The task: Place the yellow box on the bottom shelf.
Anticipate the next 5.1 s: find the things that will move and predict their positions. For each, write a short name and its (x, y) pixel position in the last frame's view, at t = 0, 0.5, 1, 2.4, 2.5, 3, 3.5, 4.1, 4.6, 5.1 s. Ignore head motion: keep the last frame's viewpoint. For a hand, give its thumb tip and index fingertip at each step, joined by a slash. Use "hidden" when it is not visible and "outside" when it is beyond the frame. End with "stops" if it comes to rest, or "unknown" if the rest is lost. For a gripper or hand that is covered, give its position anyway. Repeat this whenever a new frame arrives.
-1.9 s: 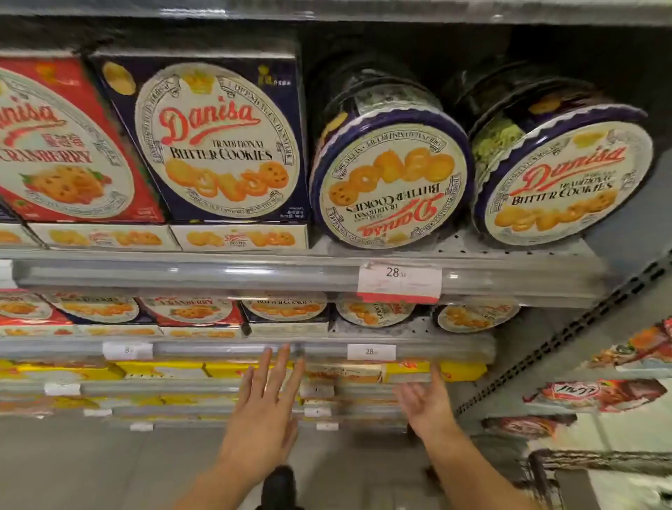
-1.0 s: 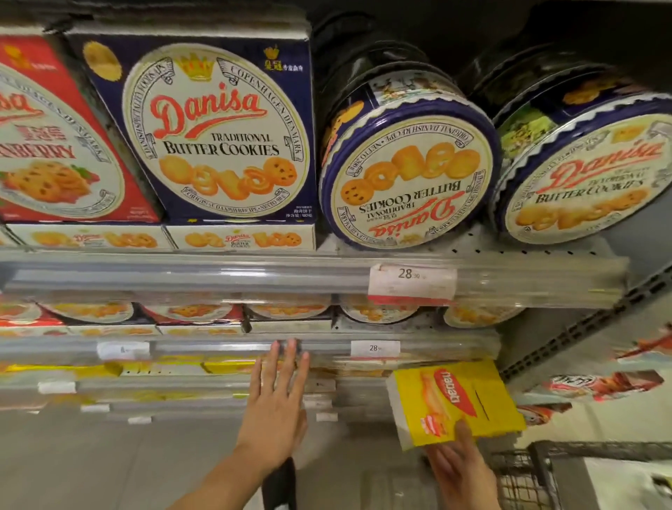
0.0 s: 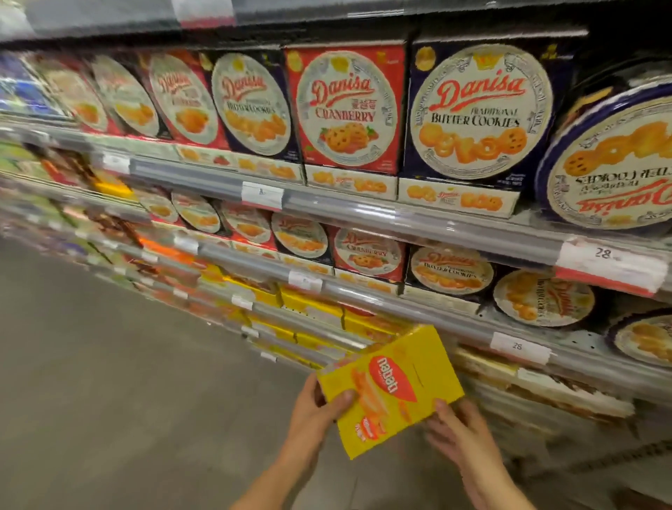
yellow Nabati wafer box: (391, 390) (265, 402) (244, 359) (213, 294) (210, 290) (216, 297) (217, 296) (217, 292) (190, 304) (222, 305)
cream and brown Lila wafer box: hidden (250, 282) (250, 282) (250, 282) (250, 282) (250, 282) (251, 286) (245, 286) (231, 296) (178, 315)
left hand: (358, 399)/(342, 374) (221, 405)/(231, 363) (215, 377)/(228, 352) (211, 272)/(213, 266) (211, 274)/(213, 265) (213, 276)/(216, 263) (218, 274)/(223, 266) (207, 286)/(211, 266) (189, 285)/(193, 271) (165, 293)/(176, 270)
right hand: (426, 398)/(434, 393) (301, 430)/(324, 382) (263, 379)/(289, 344) (221, 303)/(251, 291) (213, 299)/(250, 287) (234, 309)/(251, 288) (234, 304)/(255, 282) (234, 304)/(254, 282) (213, 315)/(233, 298) (247, 328)/(262, 308)

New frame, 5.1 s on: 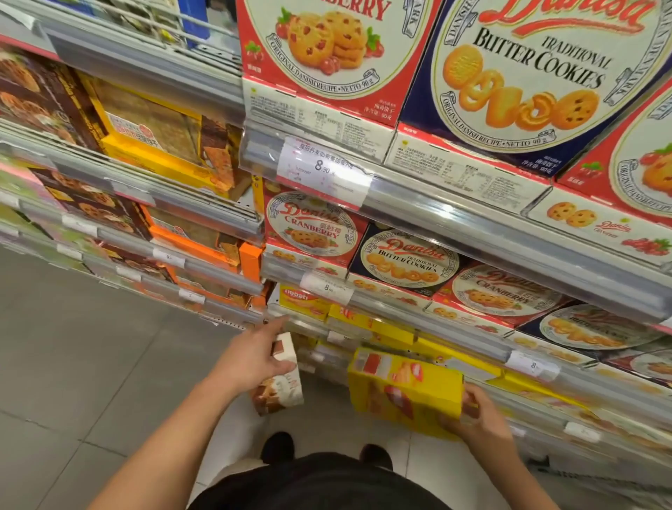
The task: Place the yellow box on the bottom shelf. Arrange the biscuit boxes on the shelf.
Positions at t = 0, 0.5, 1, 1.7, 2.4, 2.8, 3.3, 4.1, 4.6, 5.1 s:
yellow Nabati wafer box: (405, 392) (394, 353) (396, 348) (379, 334) (384, 331) (386, 331) (372, 332) (372, 332) (372, 332) hidden
cream and brown Lila wafer box: (278, 376) (329, 385) (349, 377) (347, 353) (356, 360) (357, 355) (356, 361) (463, 442) outside outside
left hand: (295, 365)/(292, 319) (338, 379)/(345, 350) (358, 371)/(355, 345) (352, 351)/(345, 329) (355, 348)/(349, 330) (357, 345)/(348, 328) (351, 352)/(344, 336) (424, 387)/(422, 369) (552, 454)/(553, 400) (532, 447)/(533, 406)
right hand: (434, 419)/(449, 388) (414, 384)/(445, 351) (405, 374)/(432, 355) (411, 349)/(434, 345) (418, 358)/(426, 345) (417, 356)/(426, 341) (419, 381)/(426, 362) (495, 476)/(515, 470) outside outside

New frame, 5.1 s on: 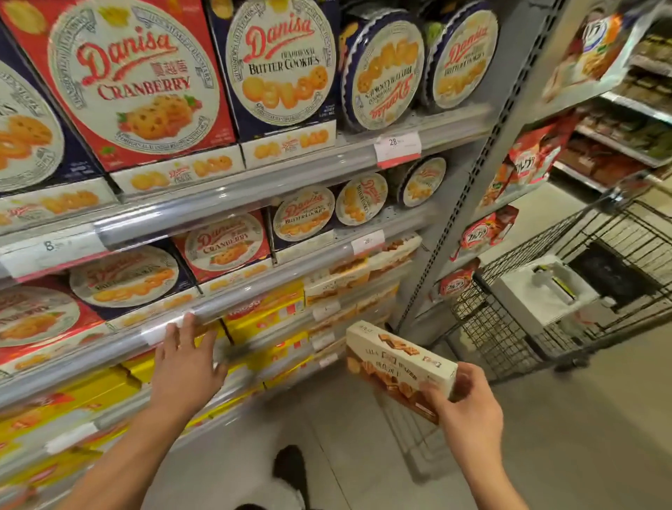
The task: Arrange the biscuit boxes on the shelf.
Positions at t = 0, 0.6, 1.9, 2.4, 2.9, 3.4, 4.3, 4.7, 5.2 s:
cream and brown Lila wafer box: (400, 371) (440, 301) (423, 265) (413, 249) (410, 241) (402, 248) (404, 247) (396, 251) (396, 251)
left hand: (218, 381)/(207, 349) (365, 291)/(365, 257) (411, 265)/(395, 261) (400, 255)/(386, 249) (403, 246)/(383, 245) (400, 251)/(385, 245) (393, 262)/(381, 247) (400, 268)/(392, 247) (342, 304)/(314, 272)
right hand: (423, 385)/(449, 370) (458, 310)/(479, 299) (455, 253)/(462, 244) (440, 236)/(436, 228) (438, 230)/(435, 221) (424, 233)/(427, 221) (440, 237)/(438, 221) (433, 255)/(415, 227) (430, 272)/(409, 237)

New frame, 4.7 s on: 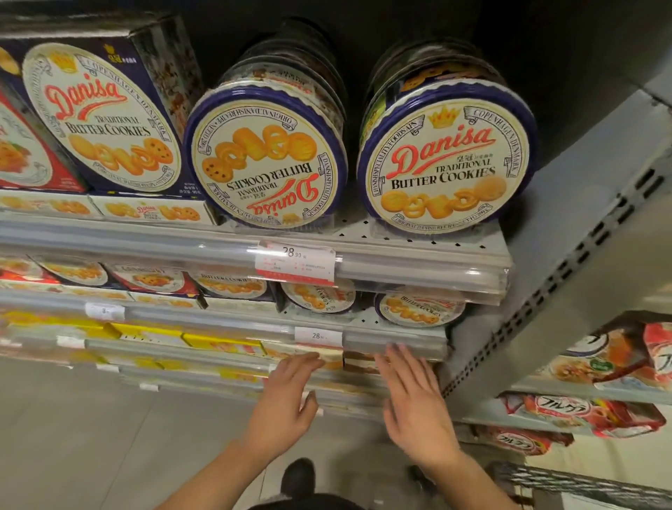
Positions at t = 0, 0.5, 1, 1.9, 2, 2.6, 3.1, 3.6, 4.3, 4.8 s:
red Danisa cranberry cookie box: (150, 280) (150, 280) (150, 280) (142, 273) (141, 272) (134, 285) (116, 394) (30, 426) outside outside
left hand: (313, 395)/(325, 362) (235, 388)/(225, 337) (188, 375)/(181, 322) (119, 366)/(103, 315) (118, 364)/(101, 314) (116, 364)/(99, 313) (85, 348)/(93, 315) outside outside outside
right hand: (388, 404)/(381, 353) (378, 422)/(379, 359) (316, 398)/(331, 354) (131, 285)/(151, 263) (131, 285)/(150, 262) (141, 303)/(127, 274) (114, 410)/(106, 374) (11, 438)/outside outside outside

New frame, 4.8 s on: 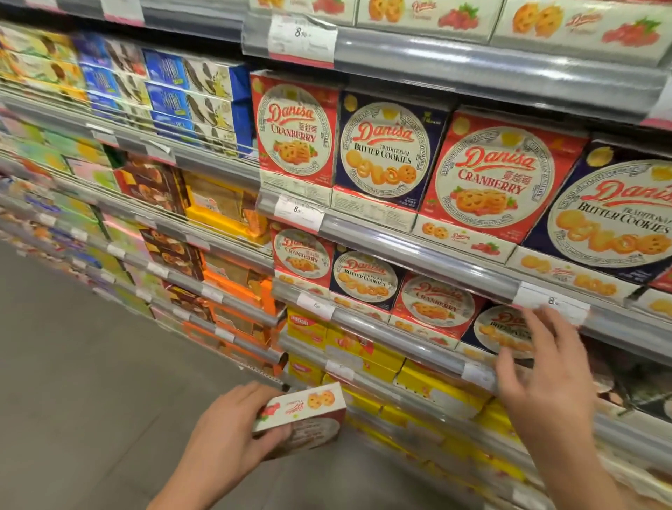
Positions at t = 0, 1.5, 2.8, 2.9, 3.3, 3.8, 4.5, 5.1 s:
red Danisa cranberry cookie box: (300, 420) (295, 336) (344, 354) (363, 343) (380, 301) (359, 283) (355, 285) (363, 286)
navy Danisa butter cookie box: (364, 278) (353, 281) (286, 322) (279, 322) (275, 321) (293, 289) (298, 285) (301, 287)
left hand: (289, 433)/(284, 402) (273, 332)/(283, 309) (286, 309)/(304, 302) (278, 313)/(296, 282) (271, 318)/(285, 286) (267, 301)/(292, 269) (275, 300)/(296, 267) (281, 303)/(301, 270)
right hand: (505, 347)/(530, 316) (378, 319)/(381, 286) (356, 341)/(357, 315) (376, 337)/(375, 311) (387, 317)/(393, 286) (378, 307)/(384, 273) (383, 296)/(382, 270) (392, 298)/(391, 286)

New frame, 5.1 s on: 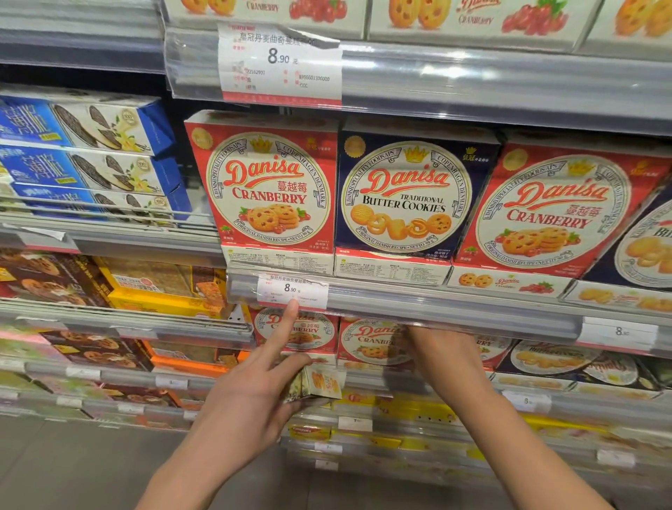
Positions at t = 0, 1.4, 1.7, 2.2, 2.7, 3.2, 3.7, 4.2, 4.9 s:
navy Danisa butter cookie box: (316, 383) (587, 436) outside (668, 379) (653, 372) (646, 376) (628, 370) (631, 371) (650, 432)
left hand: (302, 420)/(316, 367) (575, 462)/(593, 386) (612, 436)/(621, 374) (556, 433)/(576, 363) (552, 429)/(568, 365) (554, 431)/(569, 366) (555, 429)/(568, 367) (550, 431)/(566, 370) (626, 474)/(620, 405)
right hand: (418, 351)/(413, 338) (621, 458)/(604, 416) outside outside outside outside outside (670, 384)/outside outside

